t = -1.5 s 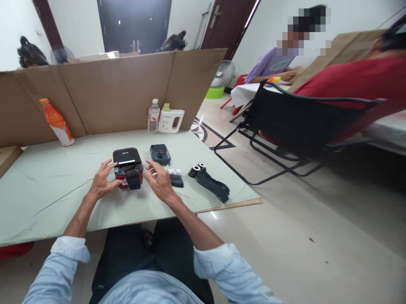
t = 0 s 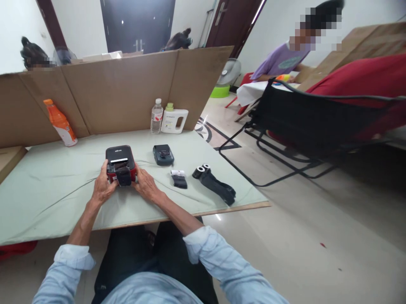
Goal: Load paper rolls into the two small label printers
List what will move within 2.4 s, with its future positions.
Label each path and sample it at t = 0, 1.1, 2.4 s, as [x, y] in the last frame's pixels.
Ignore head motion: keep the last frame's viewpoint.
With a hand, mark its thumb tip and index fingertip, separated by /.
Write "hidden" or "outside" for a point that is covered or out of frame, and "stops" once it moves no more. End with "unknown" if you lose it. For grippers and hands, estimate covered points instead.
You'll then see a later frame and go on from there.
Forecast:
red and black label printer: [121, 165] [97, 166] [97, 166]
small black label printer: [163, 155] [163, 155] [145, 162]
left hand: [117, 180]/[106, 160] [122, 185]/[126, 174] [144, 174]/[142, 160]
right hand: [130, 181]/[131, 162] [132, 190]/[130, 187] [146, 160]/[148, 159]

